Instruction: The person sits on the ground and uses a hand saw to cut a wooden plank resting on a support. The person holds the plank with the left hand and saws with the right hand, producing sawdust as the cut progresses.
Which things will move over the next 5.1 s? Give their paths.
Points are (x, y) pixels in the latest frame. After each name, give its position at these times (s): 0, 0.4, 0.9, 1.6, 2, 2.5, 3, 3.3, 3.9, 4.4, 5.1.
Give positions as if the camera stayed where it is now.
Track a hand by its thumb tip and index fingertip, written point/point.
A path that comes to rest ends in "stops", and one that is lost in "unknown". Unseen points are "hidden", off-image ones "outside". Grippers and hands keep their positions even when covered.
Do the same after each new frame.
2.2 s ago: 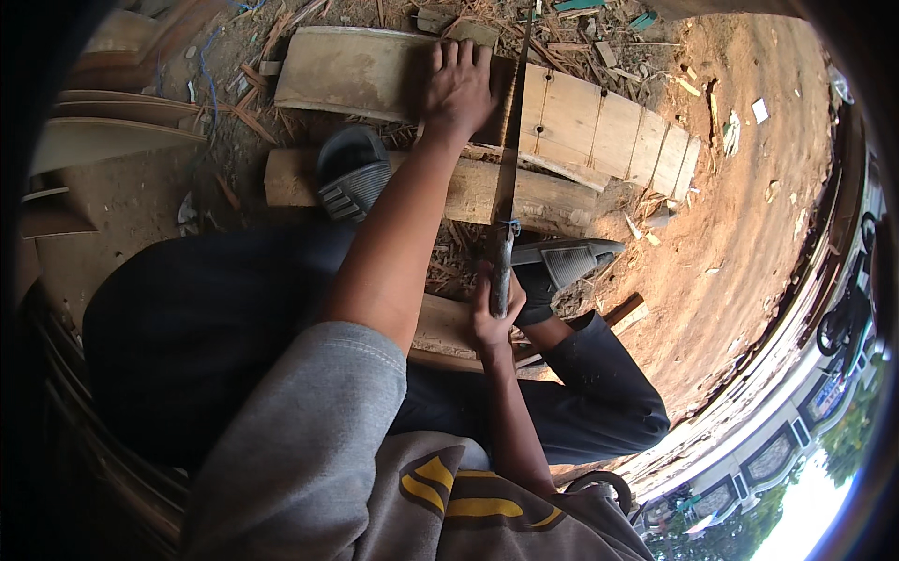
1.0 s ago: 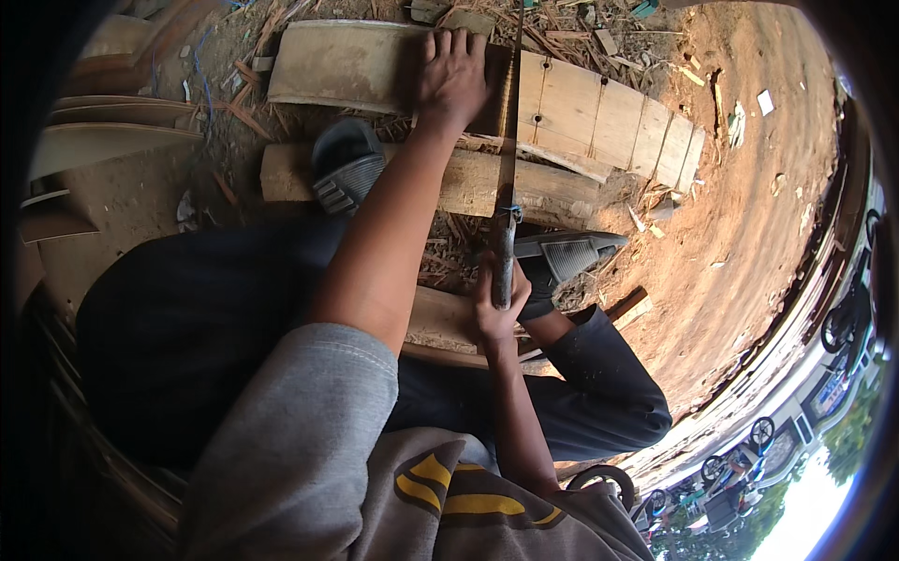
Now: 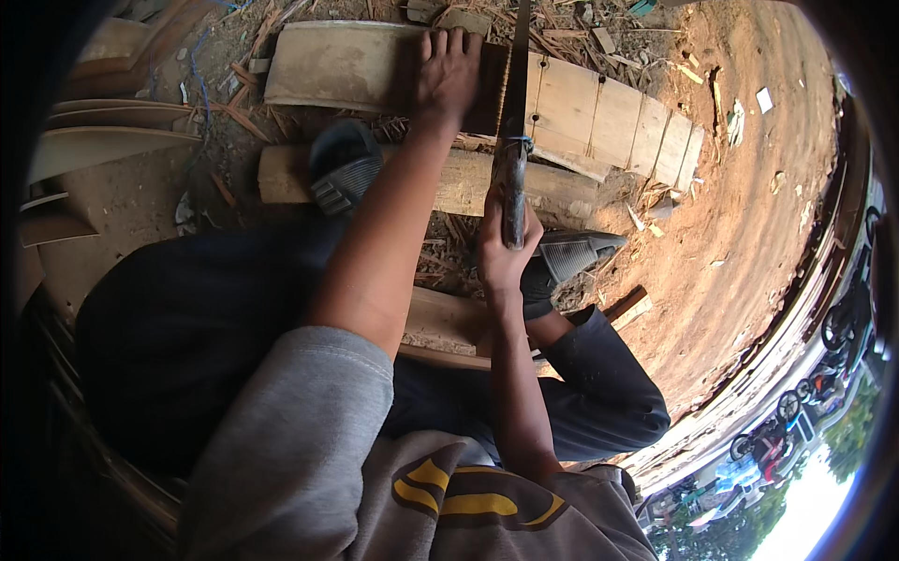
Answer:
hand saw with dark handle: (515, 112) (519, 103) (515, 104) (503, 134) (504, 128) (510, 108) (527, 149) (522, 111) (512, 161) (505, 143) (501, 169)
right hand: (490, 210)/(491, 226) (495, 202)/(492, 212) (494, 199)/(492, 212) (477, 227)/(479, 237) (474, 217)/(477, 230) (481, 210)/(479, 219) (499, 236)/(496, 239) (503, 208)/(497, 215) (502, 239)/(501, 251) (486, 223)/(485, 226) (476, 253)/(477, 257)

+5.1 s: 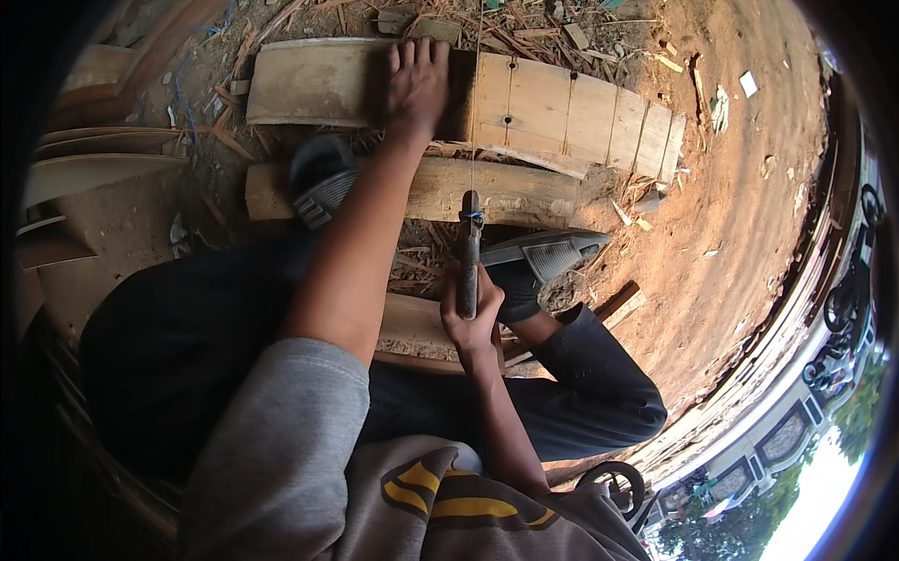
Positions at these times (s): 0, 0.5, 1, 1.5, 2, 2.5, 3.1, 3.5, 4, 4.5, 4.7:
hand saw with dark handle: (472, 173) (479, 156) (487, 111) (486, 121) (478, 164) (467, 177) (472, 131) (479, 126) (493, 144) (485, 158) (488, 113)
left hand: (428, 67)/(434, 44) (447, 68)/(439, 47) (447, 68)/(437, 46) (455, 67)/(445, 46) (435, 66)/(440, 46) (428, 66)/(435, 43) (424, 65)/(427, 46) (441, 72)/(433, 47) (451, 75)/(438, 47) stops
right hand: (454, 259)/(456, 262) (470, 240)/(470, 243) (478, 197)/(475, 214) (479, 213)/(478, 226) (460, 252)/(460, 257) (446, 262)/(448, 260) (449, 230)/(451, 234) (465, 221)/(463, 229) (475, 230)/(474, 237) (478, 234)/(476, 242) (480, 200)/(478, 219)

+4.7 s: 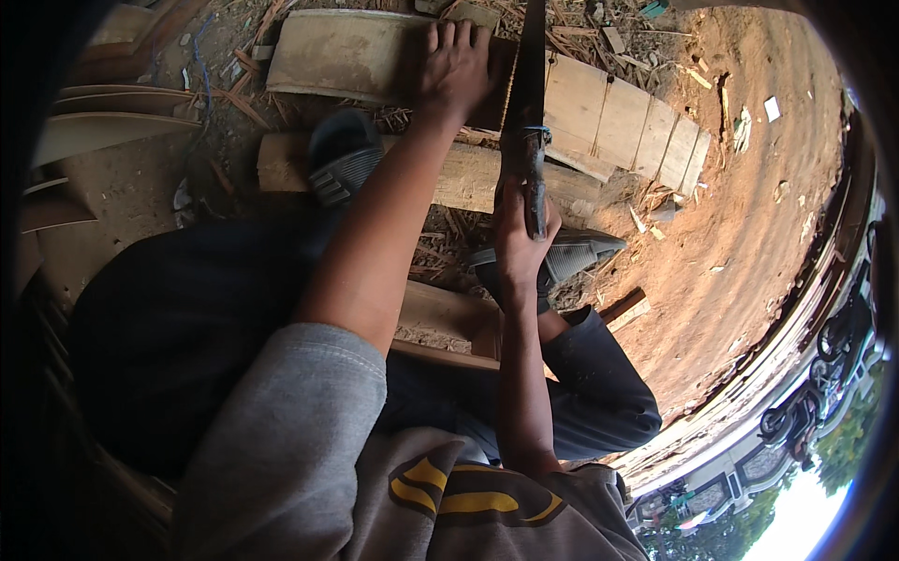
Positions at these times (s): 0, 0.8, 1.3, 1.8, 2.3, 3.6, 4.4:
hand saw with dark handle: (527, 107) (523, 105) (515, 150) (510, 191) (507, 159) (514, 126) (512, 144)
right hand: (510, 193)/(504, 212) (495, 202)/(491, 201) (488, 237)/(485, 242) (480, 275)/(480, 276) (482, 237)/(482, 243) (490, 216)/(488, 223) (490, 229)/(489, 242)

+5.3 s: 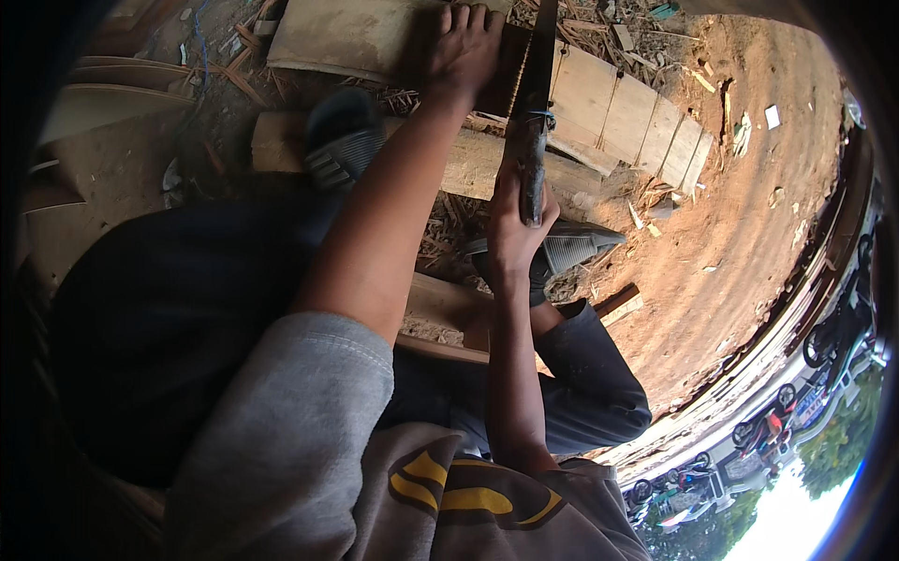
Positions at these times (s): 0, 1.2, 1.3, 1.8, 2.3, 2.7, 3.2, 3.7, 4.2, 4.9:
hand saw with dark handle: (534, 93) (527, 102) (519, 124) (513, 162) (519, 132) (517, 144) (530, 93) (524, 108) (508, 151) (517, 95)
left hand: (483, 41)/(485, 13) (479, 45)/(481, 13) (492, 45)/(493, 16) (498, 44)/(494, 16) (488, 39)/(490, 18) (489, 41)/(493, 17) (492, 42)/(489, 18) (493, 39)/(493, 15) (484, 40)/(489, 18) (462, 35)/(477, 11)
right hand: (496, 188)/(494, 204) (489, 191)/(489, 208) (487, 215)/(485, 226) (485, 233)/(483, 248) (494, 211)/(492, 224) (491, 224)/(489, 238) (499, 191)/(492, 198) (489, 203)/(486, 216) (477, 235)/(477, 237) (472, 190)/(477, 193)

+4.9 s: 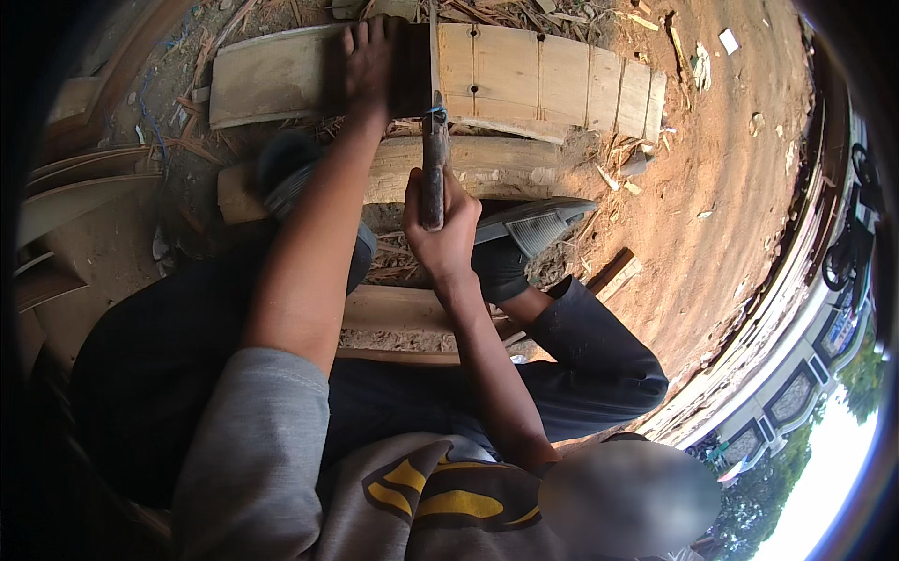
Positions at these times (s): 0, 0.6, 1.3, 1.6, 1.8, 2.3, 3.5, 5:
hand saw with dark handle: (435, 90) (435, 162) (431, 100) (425, 115) (425, 121) (432, 158) (433, 145) (441, 78)
right hand: (417, 195)/(423, 197) (423, 262)/(436, 249) (416, 208)/(420, 208) (414, 222)/(419, 221) (413, 230)/(422, 229) (419, 245)/(424, 244) (423, 243)/(426, 239) (423, 179)/(425, 181)

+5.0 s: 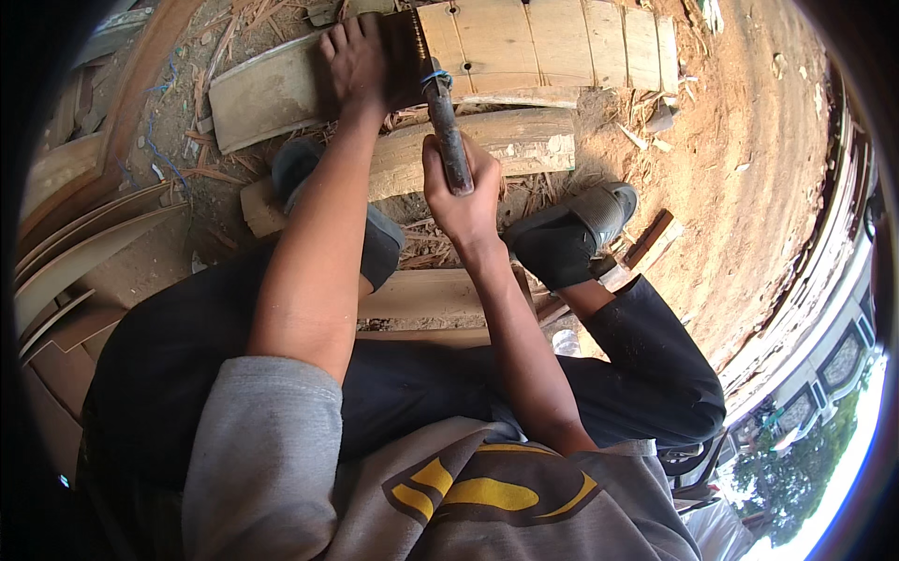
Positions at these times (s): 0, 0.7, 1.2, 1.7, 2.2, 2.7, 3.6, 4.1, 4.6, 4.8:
hand saw with dark handle: (428, 63) (440, 93) (440, 80) (459, 151) (449, 121) (443, 69) (445, 92) (451, 131) (462, 130) (456, 136)
left hand: (366, 39)/(363, 19) (390, 40)/(371, 13) (409, 42)/(385, 13) (392, 35)/(377, 15) (390, 38)/(377, 18) (393, 38)/(374, 19) (398, 33)/(378, 17) (386, 34)/(378, 18) (397, 42)/(381, 17) (400, 32)/(380, 13)
right hand: (431, 168)/(433, 169) (450, 187)/(453, 197) (458, 178)/(458, 191) (462, 229)/(466, 235) (458, 210)/(462, 220) (452, 169)/(457, 188) (458, 192)/(460, 206) (461, 222)/(464, 233) (482, 254)/(486, 264) (475, 252)/(478, 262)

